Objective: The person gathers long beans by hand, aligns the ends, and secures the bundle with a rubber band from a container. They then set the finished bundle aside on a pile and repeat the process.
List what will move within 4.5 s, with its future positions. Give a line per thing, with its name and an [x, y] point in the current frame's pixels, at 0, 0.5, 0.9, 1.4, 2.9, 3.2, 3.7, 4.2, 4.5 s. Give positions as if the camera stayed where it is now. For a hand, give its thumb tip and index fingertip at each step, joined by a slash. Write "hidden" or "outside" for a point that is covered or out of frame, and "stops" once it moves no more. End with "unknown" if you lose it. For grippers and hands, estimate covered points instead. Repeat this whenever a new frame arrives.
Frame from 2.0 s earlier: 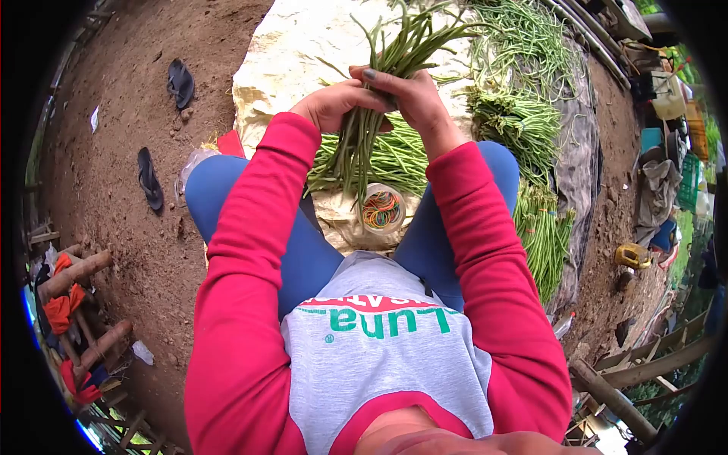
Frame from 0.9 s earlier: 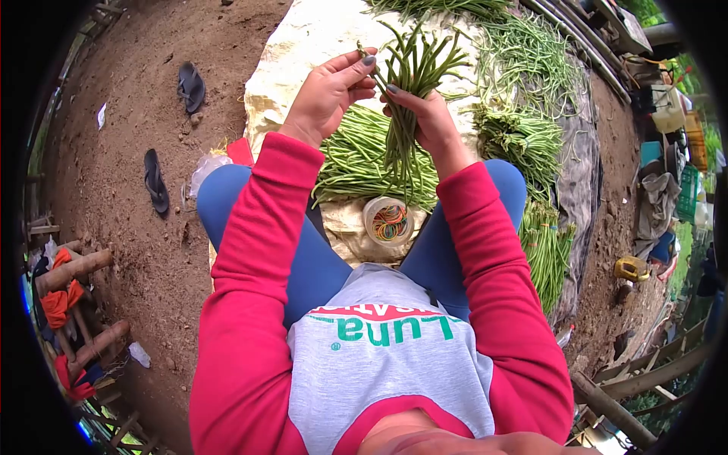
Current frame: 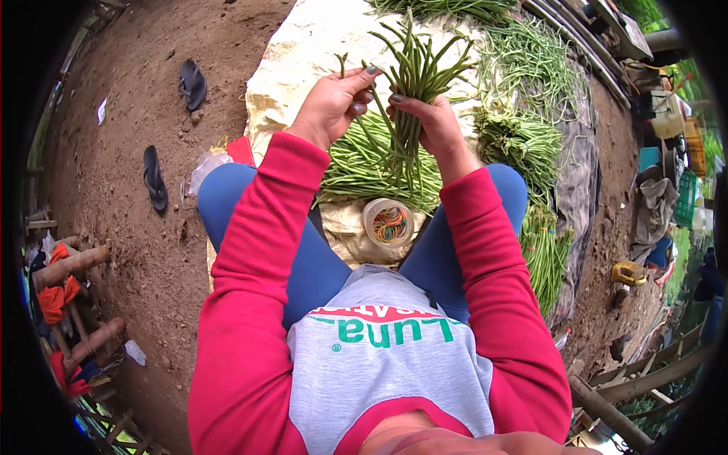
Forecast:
bunch of long green beans: [409, 107] [408, 108] [413, 108] [404, 110] [413, 112] [411, 114] [401, 114] [395, 115] [387, 118]
left hand: [372, 70]/[381, 71] [392, 74]/[388, 81] [358, 51]/[363, 54] [353, 41]/[355, 41] [374, 88]/[374, 89] [392, 90]/[396, 86] [378, 70]/[384, 78] [365, 54]/[378, 61] [355, 52]/[370, 56]
right hand: [397, 100]/[393, 90] [396, 95]/[388, 87] [403, 94]/[399, 87] [389, 106]/[385, 98] [396, 99]/[402, 94] [402, 94]/[402, 90] [392, 98]/[390, 96] [394, 99]/[389, 101] [417, 80]/[406, 81]

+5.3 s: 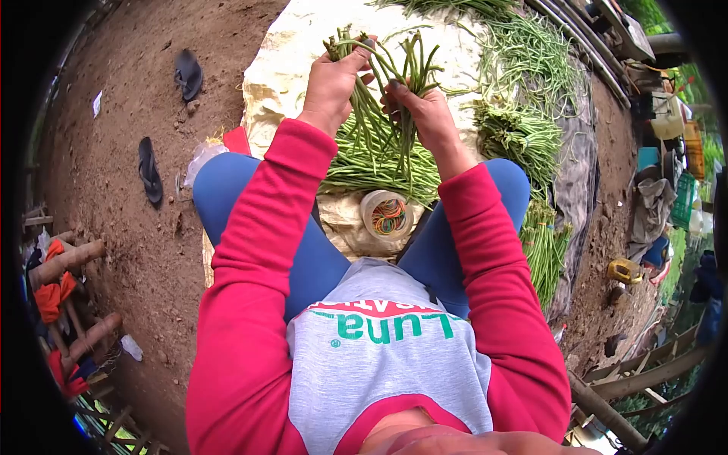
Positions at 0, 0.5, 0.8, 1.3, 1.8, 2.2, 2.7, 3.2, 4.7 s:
bunch of long green beans: [373, 102] [373, 103] [367, 100] [366, 100] [368, 104] [373, 103] [365, 105] [363, 108] [199, 83]
left hand: [368, 43]/[371, 42] [389, 56]/[394, 57] [375, 43]/[382, 41] [367, 40]/[378, 41] [380, 55]/[387, 61] [371, 50]/[384, 57] [386, 58]/[387, 71] [389, 69]/[387, 74] [147, 58]/[156, 66]
right hand: [397, 81]/[390, 87] [397, 85]/[388, 96] [400, 81]/[395, 96] [418, 71]/[407, 78] [406, 76]/[396, 81] [413, 69]/[400, 76] [393, 85]/[379, 96] [396, 82]/[382, 87] [353, 145]/[352, 141]

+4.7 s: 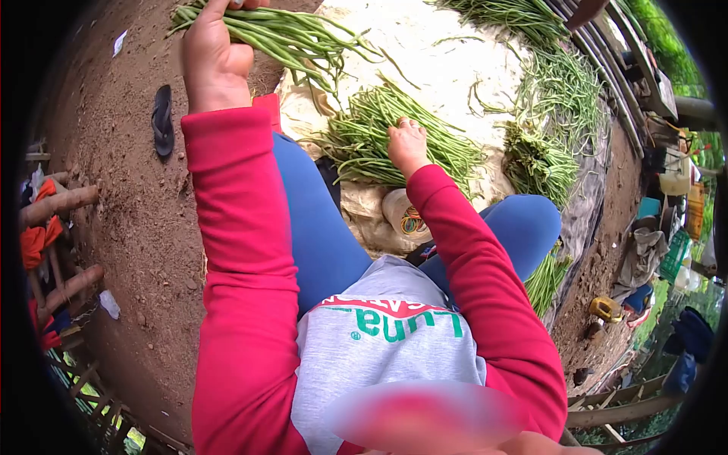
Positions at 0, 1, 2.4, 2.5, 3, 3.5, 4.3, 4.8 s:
bunch of long green beans: [273, 32] [419, 91] [442, 127] [438, 118] [445, 133] [433, 114] [414, 110] [441, 96]
small rubber band: hidden hidden hidden hidden hidden hidden [419, 219] [445, 192]
left hand: outside [455, 77]/[442, 86] [475, 126]/[476, 120] [479, 96]/[477, 98] [490, 132]/[483, 127] [482, 74]/[460, 92] [468, 99]/[440, 106] [466, 110]/[447, 98]
right hand: [395, 140]/[393, 135] [365, 374]/[371, 343] [486, 58]/[454, 26] [502, 72]/[455, 39] [419, 139]/[423, 124] [403, 215]/[402, 212] [422, 231]/[422, 224] [453, 192]/[450, 177]

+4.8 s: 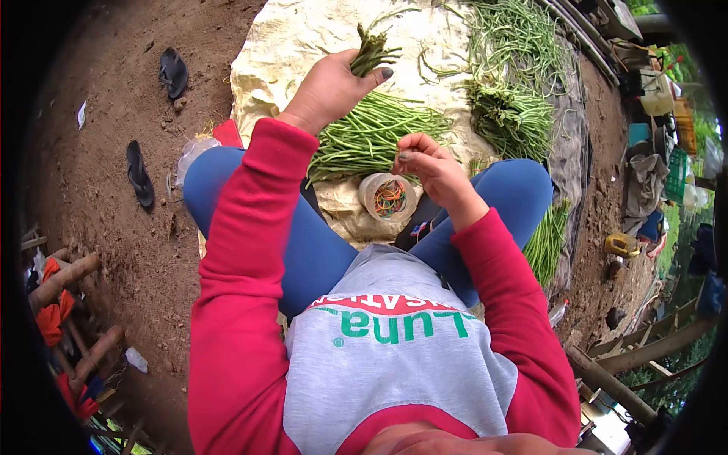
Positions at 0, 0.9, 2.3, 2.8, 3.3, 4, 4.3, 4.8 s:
bunch of long green beans: [362, 71] [355, 127] [380, 114] [372, 118] [555, 115] hidden hidden hidden
small rubber band: [399, 163] [403, 77] [414, 73] [403, 94] [593, 124] hidden hidden hidden
left hand: [389, 75]/[371, 71] [364, 113]/[369, 100] [424, 77]/[417, 82] [412, 112]/[407, 85] [382, 65]/[384, 55] [304, 19]/[304, 12] [285, 6]/[284, 4] [301, 5]/[299, 2]
right hand: [407, 161]/[400, 147] [387, 134]/[384, 42] [409, 76]/[430, 67] [408, 98]/[400, 84] [597, 121]/[600, 115] [386, 116]/[386, 105] [371, 117]/[371, 112] [365, 101]/[378, 89]

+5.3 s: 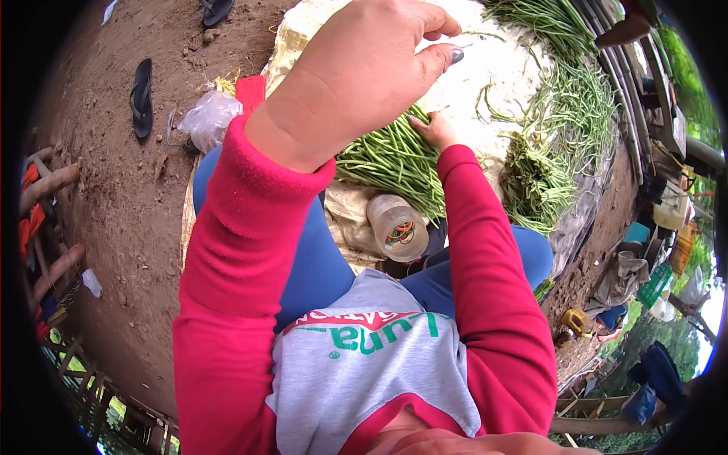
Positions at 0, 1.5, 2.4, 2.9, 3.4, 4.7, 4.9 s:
bunch of long green beans: [423, 123] [478, 135] [478, 158] [496, 159] [492, 157] [494, 163] [487, 162]
left hand: [458, 48]/[453, 29] [418, 95]/[411, 76] [481, 176]/[490, 163] [497, 149]/[502, 125] [485, 113]/[491, 100] [467, 59]/[471, 64] [493, 102]/[489, 107]
right hand: [410, 118]/[430, 118] [466, 146]/[471, 135] [480, 168]/[474, 134] [515, 141]/[501, 129] [482, 148]/[481, 119] [479, 149]/[474, 131] [472, 150]/[470, 130]

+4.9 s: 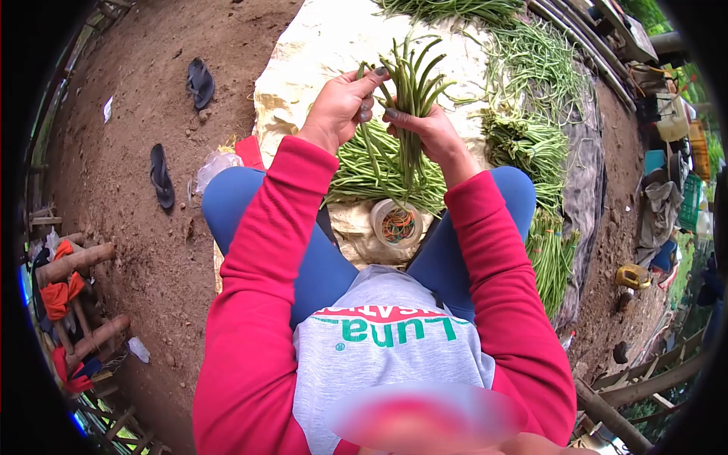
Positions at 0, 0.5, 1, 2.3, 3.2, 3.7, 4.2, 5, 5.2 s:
bunch of long green beans: [409, 116] [406, 120] [411, 117] [415, 117] [420, 119] [419, 119] [409, 119] [395, 119] [391, 119]
left hand: [380, 69]/[385, 75] [370, 66]/[377, 76] [367, 65]/[371, 78] [355, 49]/[363, 65] [363, 63]/[367, 58] [382, 66]/[388, 78] [396, 72]/[396, 75] [384, 66]/[379, 66] [381, 60]/[387, 62]
right hand: [394, 113]/[391, 102] [391, 117]/[383, 89] [396, 116]/[397, 96] [395, 107]/[394, 108] [412, 95]/[405, 96] [411, 97]/[405, 97] [395, 107]/[391, 109] [393, 110]/[395, 121] [389, 115]/[390, 125]

